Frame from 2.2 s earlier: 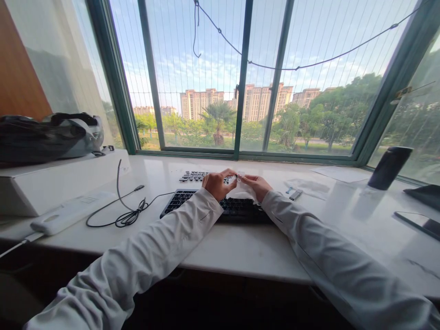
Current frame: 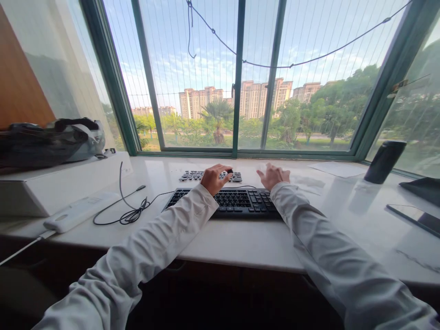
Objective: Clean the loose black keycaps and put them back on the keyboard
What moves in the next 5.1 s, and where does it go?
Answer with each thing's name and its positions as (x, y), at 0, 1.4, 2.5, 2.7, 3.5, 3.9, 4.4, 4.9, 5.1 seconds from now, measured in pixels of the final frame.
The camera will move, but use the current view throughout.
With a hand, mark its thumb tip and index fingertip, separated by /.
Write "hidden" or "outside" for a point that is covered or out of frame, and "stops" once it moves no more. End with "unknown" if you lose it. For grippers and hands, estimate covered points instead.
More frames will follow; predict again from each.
white cleaning wipe: hidden hidden hidden hidden (247, 169) (239, 183) (237, 190) (238, 185) (239, 187)
small black keycap: (230, 171) (168, 209) (168, 209) (168, 209) hidden hidden hidden hidden hidden
wide black keycap: hidden hidden hidden hidden (207, 162) (240, 175) (236, 176) stops
left hand: (233, 174)/(235, 170) (170, 208)/(173, 204) (175, 185)/(175, 182) (183, 178)/(181, 177) (207, 163)/(207, 160) (238, 177)/(238, 173) (234, 180)/(235, 178) (236, 181)/(236, 172) (237, 182)/(236, 173)
right hand: (258, 171)/(266, 169) (245, 179)/(246, 179) (251, 176)/(252, 177) (248, 181)/(251, 178) (256, 165)/(255, 166) (241, 166)/(235, 169) (235, 178)/(231, 173) stops

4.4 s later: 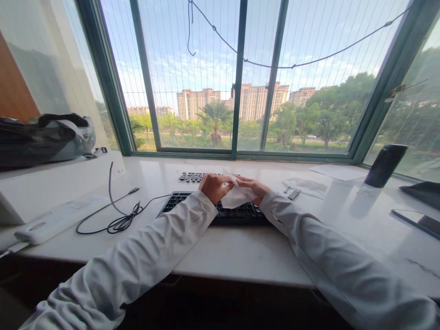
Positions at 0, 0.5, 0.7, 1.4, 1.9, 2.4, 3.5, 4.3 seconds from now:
white cleaning wipe: (237, 194) (239, 189) (240, 191) (240, 189) (238, 179) (240, 188) (243, 191) (239, 189)
wide black keycap: (237, 179) (233, 180) (236, 182) (236, 177) (236, 172) (238, 179) (232, 181) (228, 171)
left hand: (235, 184)/(236, 182) (237, 184)/(236, 175) (238, 185)/(237, 176) (237, 181)/(234, 174) (235, 175)/(232, 174) (239, 178)/(240, 182) (239, 186)/(233, 179) (232, 175)/(230, 174)
right hand: (236, 181)/(231, 176) (235, 181)/(232, 176) (236, 181)/(233, 179) (238, 176)/(236, 175) (242, 172)/(234, 169) (240, 175)/(239, 175) (236, 178)/(236, 181) (236, 178)/(236, 183)

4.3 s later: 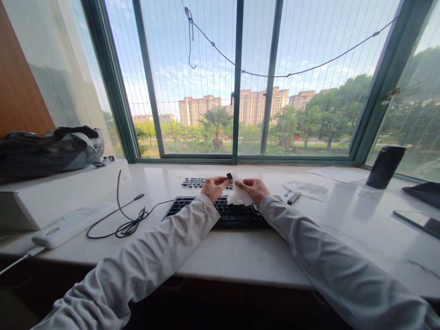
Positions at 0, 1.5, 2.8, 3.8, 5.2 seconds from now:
wide black keycap: (229, 176) (235, 180) (220, 189) (173, 214) (174, 209)
left hand: (233, 180)/(231, 179) (235, 185)/(232, 179) (217, 192)/(219, 186) (166, 216)/(172, 212) (164, 208)/(172, 203)
right hand: (236, 183)/(237, 188) (241, 182)/(239, 179) (225, 191)/(224, 188) (182, 211)/(175, 214) (184, 207)/(178, 206)

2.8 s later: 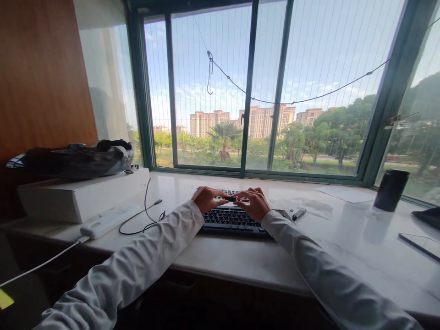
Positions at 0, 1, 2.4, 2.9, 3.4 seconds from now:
wide black keycap: (231, 199) (189, 219) (191, 214) hidden hidden
left hand: (229, 201)/(231, 196) (184, 219)/(189, 216) (184, 213)/(189, 209) (192, 192)/(192, 191) (195, 193)/(193, 192)
right hand: (236, 201)/(235, 198) (197, 217)/(191, 219) (200, 213)/(195, 212) (261, 187)/(261, 188) (273, 193)/(275, 196)

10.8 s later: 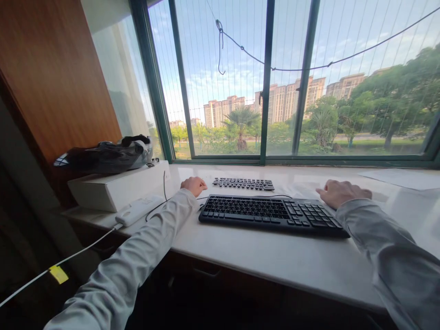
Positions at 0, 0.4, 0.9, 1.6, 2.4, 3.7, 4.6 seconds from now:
left hand: (207, 188)/(205, 188) (215, 187)/(210, 185) (211, 190)/(209, 187) (212, 186)/(211, 186) (209, 205)/(209, 207) (207, 207)/(207, 208) (206, 208)/(206, 208)
right hand: (317, 189)/(326, 191) (311, 190)/(316, 193) (310, 191)/(314, 194) (306, 186)/(309, 187) (215, 204)/(218, 201) (213, 207)/(214, 209) (215, 207)/(214, 210)

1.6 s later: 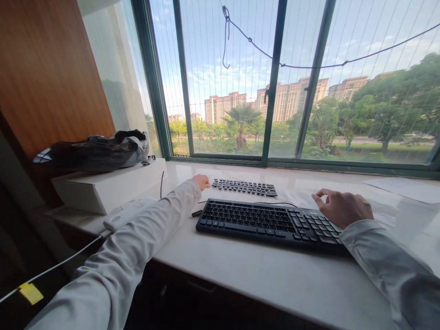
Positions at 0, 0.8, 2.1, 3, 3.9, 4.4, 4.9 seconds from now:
left hand: (211, 188)/(210, 188) (207, 211)/(207, 213) (205, 214)/(205, 214) stops
right hand: (314, 197)/(316, 197) (214, 212)/(218, 208) (212, 214)/(213, 216) (214, 214)/(213, 217) stops

